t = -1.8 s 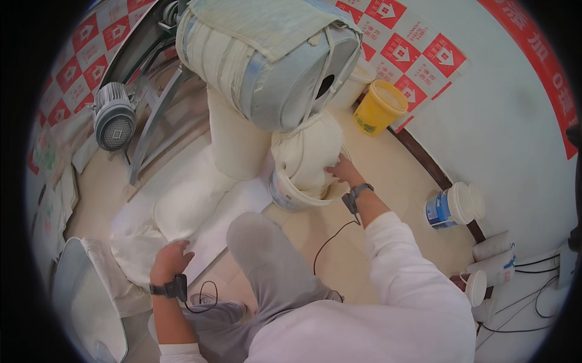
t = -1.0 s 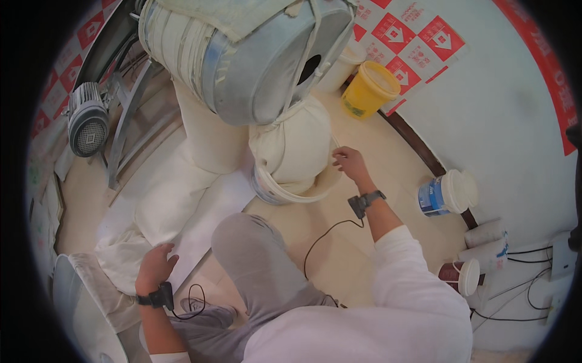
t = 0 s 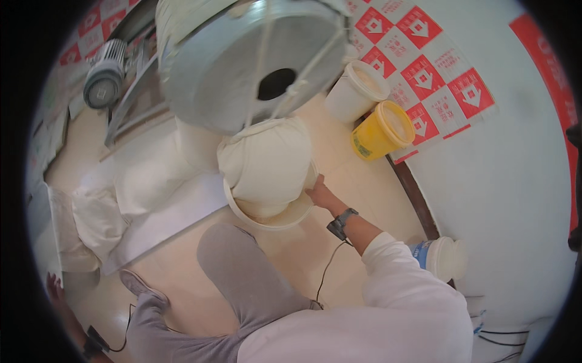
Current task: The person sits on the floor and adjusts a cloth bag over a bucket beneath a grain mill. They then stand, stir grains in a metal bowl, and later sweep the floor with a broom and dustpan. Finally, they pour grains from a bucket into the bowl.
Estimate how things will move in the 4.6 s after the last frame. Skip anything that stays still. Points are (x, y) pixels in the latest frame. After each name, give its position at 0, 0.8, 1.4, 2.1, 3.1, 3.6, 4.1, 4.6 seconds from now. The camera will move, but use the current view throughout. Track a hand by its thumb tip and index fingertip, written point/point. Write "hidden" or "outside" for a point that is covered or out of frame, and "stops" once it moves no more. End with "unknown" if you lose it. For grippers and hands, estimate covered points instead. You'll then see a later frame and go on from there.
cream cloth bag with rope straps: (266, 165) (266, 165) (264, 170) (272, 162) (259, 170) (247, 170) (246, 168) (247, 173)
left hand: (54, 284)/(49, 273) (196, 209)/(180, 176) (242, 164)/(237, 150) (266, 199)/(264, 196) (234, 202)/(227, 205) (222, 208)/(223, 214) (227, 222)/(222, 218) (229, 212)/(218, 193)
right hand: (305, 189)/(316, 175) (320, 162)/(325, 135) (273, 146)/(268, 130) (298, 171)/(293, 165) (288, 151)/(282, 147) (264, 146)/(257, 138) (269, 147)/(265, 137) (290, 187)/(280, 180)

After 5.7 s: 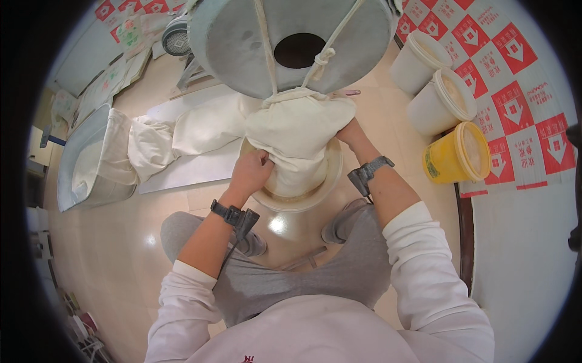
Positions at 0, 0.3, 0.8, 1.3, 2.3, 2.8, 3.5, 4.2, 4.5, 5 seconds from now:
cream cloth bag with rope straps: (298, 138) (299, 142) (310, 134) (308, 135) (283, 154) (283, 154) (295, 144) (304, 134) (304, 137) (303, 139)
white bucket with blue label: (296, 198) (296, 198) (273, 178) (272, 175) (278, 184) (281, 188) (258, 151) stops
left hand: (270, 162)/(265, 165) (244, 168)/(235, 163) (279, 181)/(286, 181) (282, 182)/(289, 178) (286, 197)/(294, 197) (287, 193)/(292, 197) (276, 152)/(249, 116) (310, 154)/(305, 149) (304, 159)/(292, 147) (310, 164)/(304, 160)
right hand: (318, 122)/(319, 105) (333, 129)/(331, 118) (347, 132)/(344, 121) (350, 130)/(352, 132) (356, 81)/(357, 84) (289, 47)/(293, 44) (338, 141)/(340, 110) (315, 132)/(316, 124) (314, 156)/(312, 139) (316, 162)/(313, 151)

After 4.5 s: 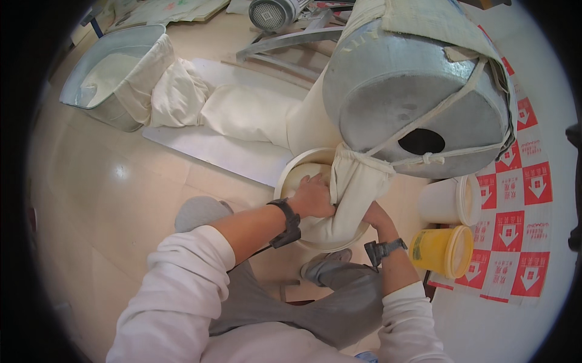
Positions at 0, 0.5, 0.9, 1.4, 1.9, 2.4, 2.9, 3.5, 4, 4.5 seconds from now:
cream cloth bag with rope straps: (352, 192) (350, 193) (346, 195) (340, 183) (338, 177) (348, 197) (349, 203) stops
white bucket with blue label: (302, 180) (302, 180) (302, 180) (302, 180) (302, 180) (304, 228) (301, 221) (350, 238) stops
left hand: (333, 205)/(325, 187) (336, 213)/(328, 203) (305, 221)/(305, 207) (310, 201)/(320, 188) (310, 183)/(319, 165) (293, 251)/(287, 235) (306, 237)/(307, 235) (321, 248)/(316, 245) (161, 137)/(152, 148) (101, 282)/(100, 292)
right hand: (343, 207)/(346, 189) (342, 213)/(341, 199) (350, 220)/(350, 202) (336, 200)/(334, 193) (338, 179)/(339, 162) (371, 206)/(367, 203) (386, 207)/(383, 204) (391, 208)/(387, 203) (398, 226)/(396, 224) (338, 359)/(334, 358)

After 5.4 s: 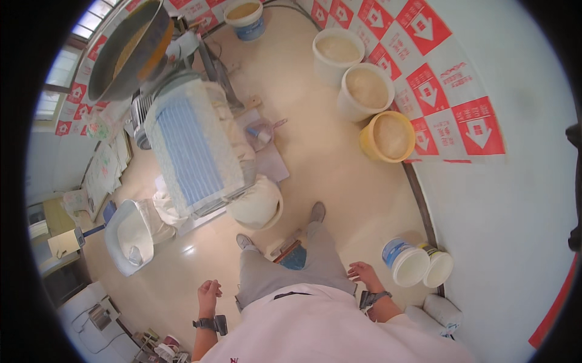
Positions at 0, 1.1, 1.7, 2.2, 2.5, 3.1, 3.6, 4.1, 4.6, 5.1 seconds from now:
left hand: (215, 281)/(219, 288) (211, 243)/(207, 249) (206, 227)/(201, 232) (200, 225)/(196, 229) (246, 238)/(241, 241) (407, 222)/(414, 191) (396, 81)/(384, 85) (303, 3)/(306, 16) outside outside
right hand: (351, 268)/(348, 268) (304, 333)/(301, 328) (266, 330)/(264, 332) (274, 322)/(273, 325) (317, 329)/(315, 324) (449, 136)/(445, 129) (351, 17)/(347, 16) (252, 6)/(250, 8) outside outside

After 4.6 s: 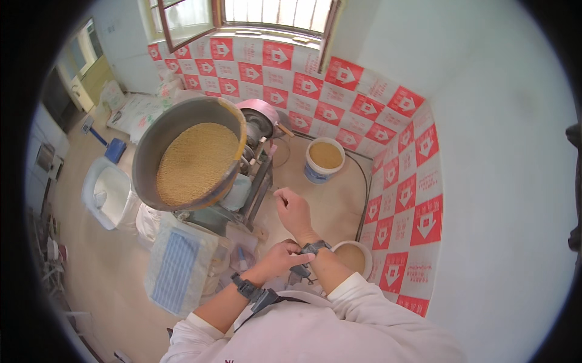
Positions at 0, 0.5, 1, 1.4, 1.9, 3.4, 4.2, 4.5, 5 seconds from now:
left hand: (312, 258)/(305, 262) (243, 210)/(247, 211) (174, 179)/(177, 190) (176, 187)/(177, 196) stops
right hand: (280, 198)/(278, 195) (245, 173)/(242, 169) (191, 133)/(185, 132) (185, 143)/(181, 146) (220, 184)/(211, 189) (207, 196)/(201, 191) (227, 172)/(222, 175) (200, 183)/(187, 188) (230, 172)/(220, 182)

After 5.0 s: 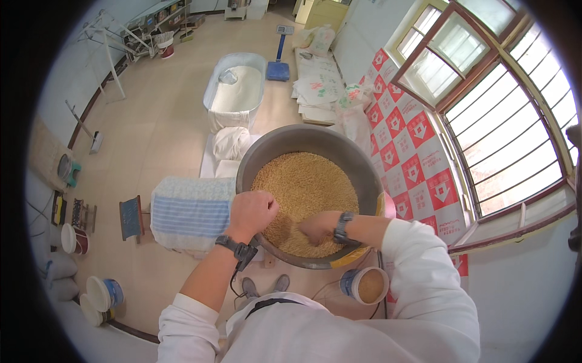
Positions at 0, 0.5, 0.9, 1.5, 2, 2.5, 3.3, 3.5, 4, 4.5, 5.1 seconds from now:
right hand: (316, 240)/(301, 230) (324, 200)/(318, 180) (349, 176)/(363, 147) (270, 188)/(250, 169) (350, 222)/(356, 226) (350, 219)/(355, 221) stops

